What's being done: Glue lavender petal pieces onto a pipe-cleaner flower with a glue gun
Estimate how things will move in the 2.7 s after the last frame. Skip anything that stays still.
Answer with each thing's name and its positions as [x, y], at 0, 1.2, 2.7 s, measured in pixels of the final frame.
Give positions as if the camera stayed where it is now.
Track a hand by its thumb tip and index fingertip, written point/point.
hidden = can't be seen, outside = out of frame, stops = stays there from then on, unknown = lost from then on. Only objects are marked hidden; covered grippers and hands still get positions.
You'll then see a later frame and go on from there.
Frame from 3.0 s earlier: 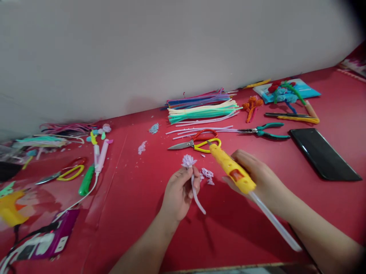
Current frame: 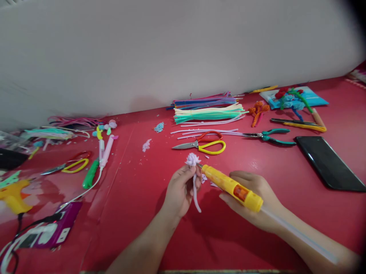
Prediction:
lavender pipe-cleaner flower: [193, 161] [177, 154] [210, 174]
yellow glue gun: [233, 188] [235, 167] [235, 167]
left hand: [175, 166]/[178, 175] [161, 159]/[161, 163] [191, 177]/[192, 180]
right hand: [202, 191]/[213, 198] [171, 186]/[172, 189] [201, 176]/[201, 178]

